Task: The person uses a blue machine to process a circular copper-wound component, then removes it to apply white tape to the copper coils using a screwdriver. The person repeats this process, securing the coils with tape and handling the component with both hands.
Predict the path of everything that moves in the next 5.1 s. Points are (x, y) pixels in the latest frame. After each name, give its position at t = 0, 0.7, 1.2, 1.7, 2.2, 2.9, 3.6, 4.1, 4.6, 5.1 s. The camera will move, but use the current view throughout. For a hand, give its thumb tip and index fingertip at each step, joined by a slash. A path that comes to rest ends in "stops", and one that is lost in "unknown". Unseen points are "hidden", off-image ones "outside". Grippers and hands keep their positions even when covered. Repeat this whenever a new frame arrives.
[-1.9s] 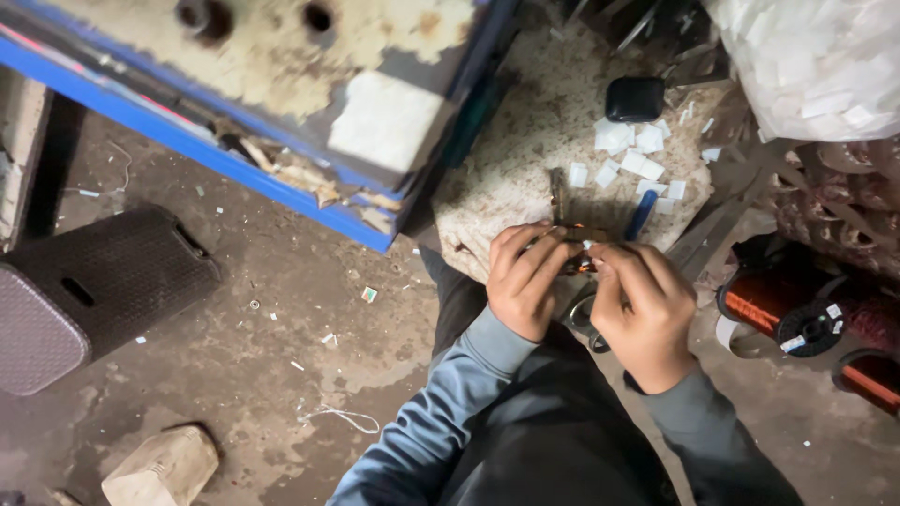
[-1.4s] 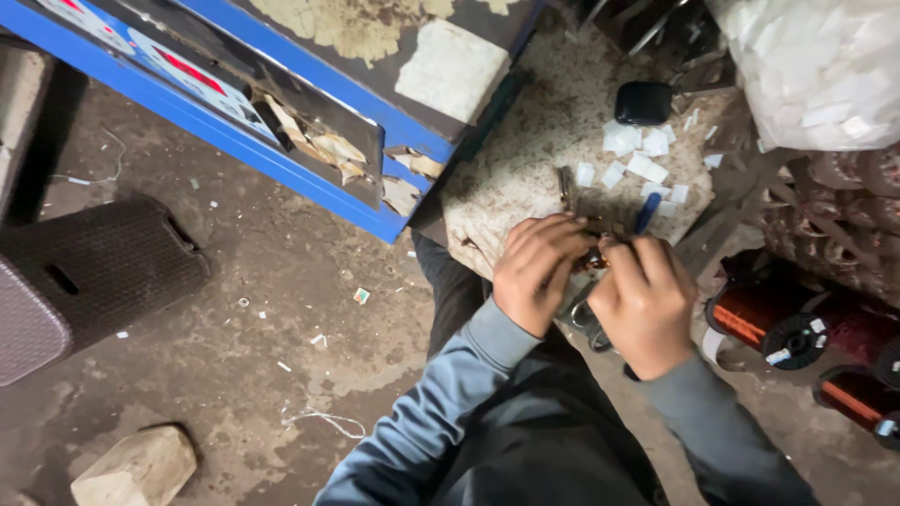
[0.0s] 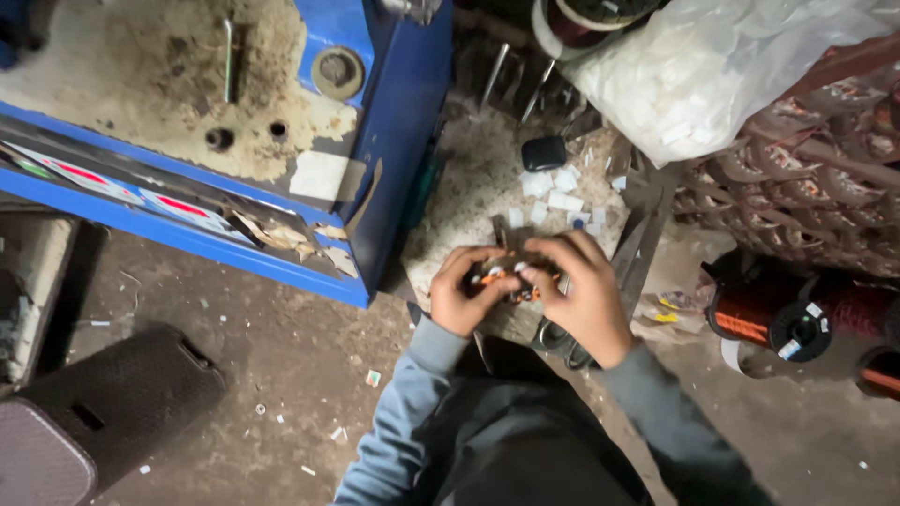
copper-wound circular stator with shaft: (506, 277) (521, 295) (523, 283) (521, 292) (512, 309) (502, 323) (504, 326) (515, 323) (512, 302) (517, 291)
blue-handled screwdriver: (578, 225) (578, 225) (578, 225) (578, 225) (582, 250) (552, 308) (552, 289) (642, 296) (613, 315) (576, 335)
left hand: (515, 286)/(498, 252) (528, 301)/(514, 279) (520, 294)/(513, 272) (511, 296)/(505, 275) (517, 326)/(503, 292) (518, 343)/(506, 307) (518, 348)/(507, 314) (525, 347)/(516, 314) (518, 318)/(508, 291) (511, 299)/(503, 273)
right hand: (533, 271)/(534, 246) (519, 310)/(530, 276) (512, 301)/(528, 256) (509, 303)/(522, 263) (570, 258)/(593, 254) (539, 304)/(566, 279) (539, 279)/(562, 254) (638, 269)/(683, 243) (610, 301)/(646, 287) (561, 316)/(593, 308)

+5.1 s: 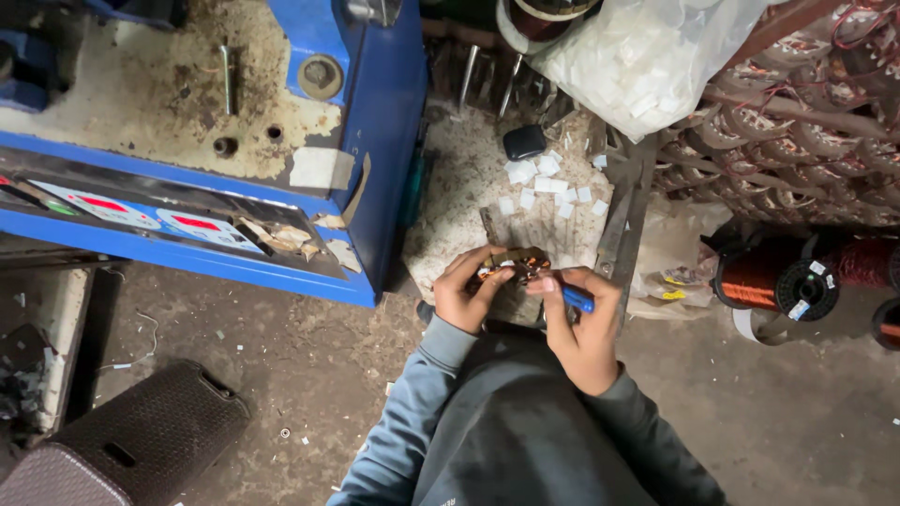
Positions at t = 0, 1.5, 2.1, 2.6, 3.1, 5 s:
copper-wound circular stator with shaft: (513, 267) (499, 269) (492, 269) (499, 281) (498, 285) hidden
blue-handled screwdriver: (565, 292) (564, 249) (539, 261) (576, 256) (567, 240) hidden
left hand: (508, 274)/(498, 252) (499, 267)/(488, 240) (498, 268)/(489, 243) (499, 278)/(491, 252) (502, 283)/(493, 257) (531, 251)/(516, 227)
right hand: (552, 280)/(580, 268) (566, 219)/(564, 239) (513, 240)/(520, 255) (592, 232)/(578, 246) (592, 186)/(565, 215) unknown

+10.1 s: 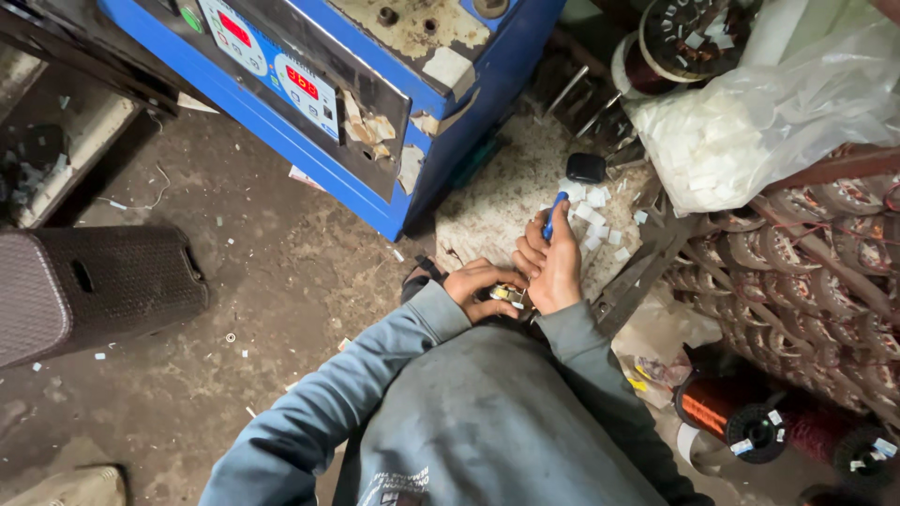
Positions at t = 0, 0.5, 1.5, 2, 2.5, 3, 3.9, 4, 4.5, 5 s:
copper-wound circular stator with shaft: (510, 297) (511, 293) (514, 288) (513, 286) (513, 285) (514, 286) (525, 288) (523, 284) (507, 278) (507, 279)
blue-handled screwdriver: (547, 231) (548, 226) (553, 224) (558, 226) (556, 223) (553, 224) (571, 218) (561, 212) (555, 237) (555, 237)
left hand: (512, 317)/(522, 282) (512, 311)/(519, 279) (516, 307)/(526, 273) (516, 304)/(527, 271) (514, 302)/(525, 272) (515, 303)/(525, 271) (510, 281)/(524, 266) (512, 279)/(521, 263) (508, 273)/(504, 253) (511, 274)/(508, 254)
right hand: (569, 200)/(541, 222) (568, 197)/(541, 220) (574, 194)/(548, 217) (582, 197)/(554, 218) (581, 195)/(552, 216) (575, 196)/(549, 218) (583, 198)/(562, 212) (556, 208)/(553, 217) (524, 281)/(522, 264) (518, 301)/(512, 260)

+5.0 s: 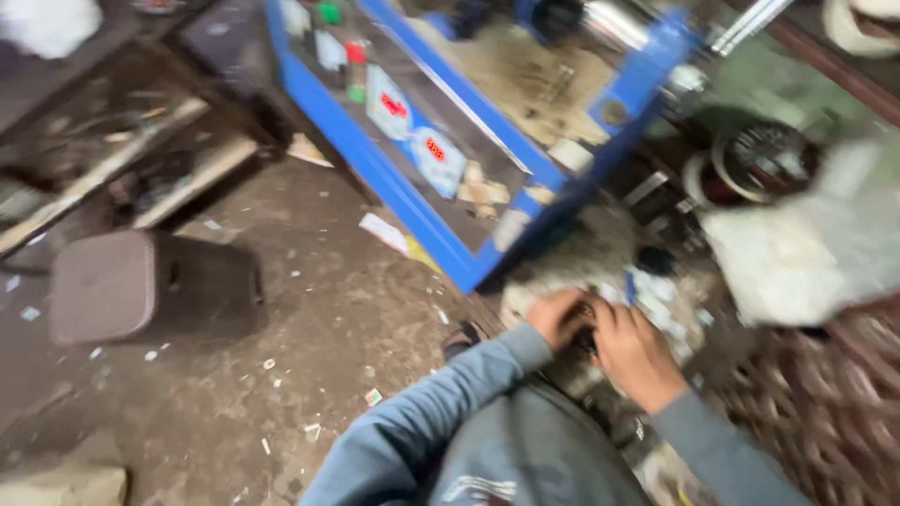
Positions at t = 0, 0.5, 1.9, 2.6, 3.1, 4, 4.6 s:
copper-wound circular stator with shaft: (585, 323) (583, 328) (614, 368) (626, 363) (633, 362) stops
small white insulation tape piece: hidden hidden (667, 326) (655, 352) (645, 372) (652, 365) (656, 361)
left hand: (587, 321)/(588, 301) (588, 333)/(584, 297) (604, 364)/(606, 342) (603, 365)/(632, 358) (619, 366)/(632, 350) (623, 370)/(641, 356) (628, 373)/(648, 354)
right hand: (594, 345)/(594, 304) (597, 324)/(593, 300) (672, 335)/(676, 324) (654, 395)/(659, 388) (650, 386)/(656, 380) (655, 379)/(661, 373) (651, 392)/(656, 365)

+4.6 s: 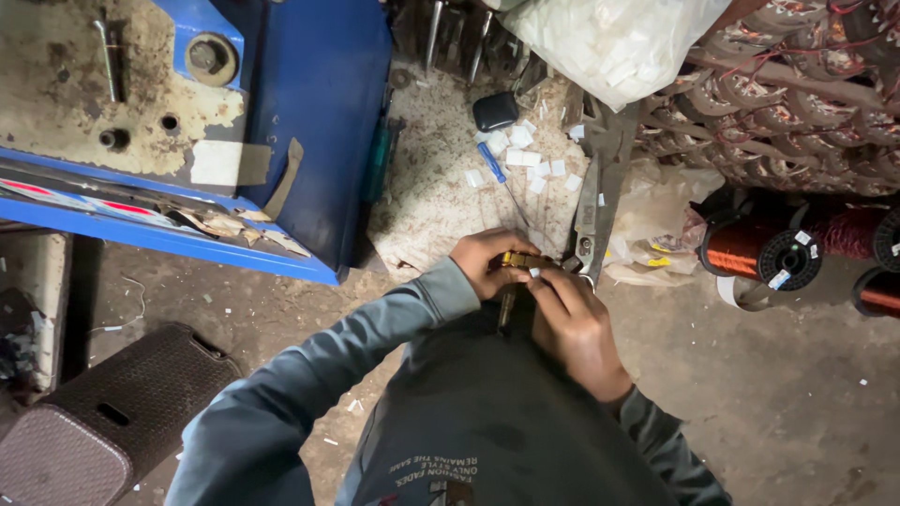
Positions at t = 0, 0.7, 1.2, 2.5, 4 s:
copper-wound circular stator with shaft: (522, 264) (521, 269) (517, 267) (519, 283) (471, 280)
blue-handled screwdriver: (501, 179) (501, 179) (501, 179) (501, 179) (534, 183)
left hand: (525, 280)/(532, 252) (519, 285)/(540, 252) (514, 288)/(529, 251) (512, 292)/(525, 273) (475, 300)/(472, 261)
right hand: (546, 303)/(534, 279) (537, 313)/(529, 280) (529, 310)/(523, 278) (499, 305)/(528, 250) (523, 192)/(540, 174)

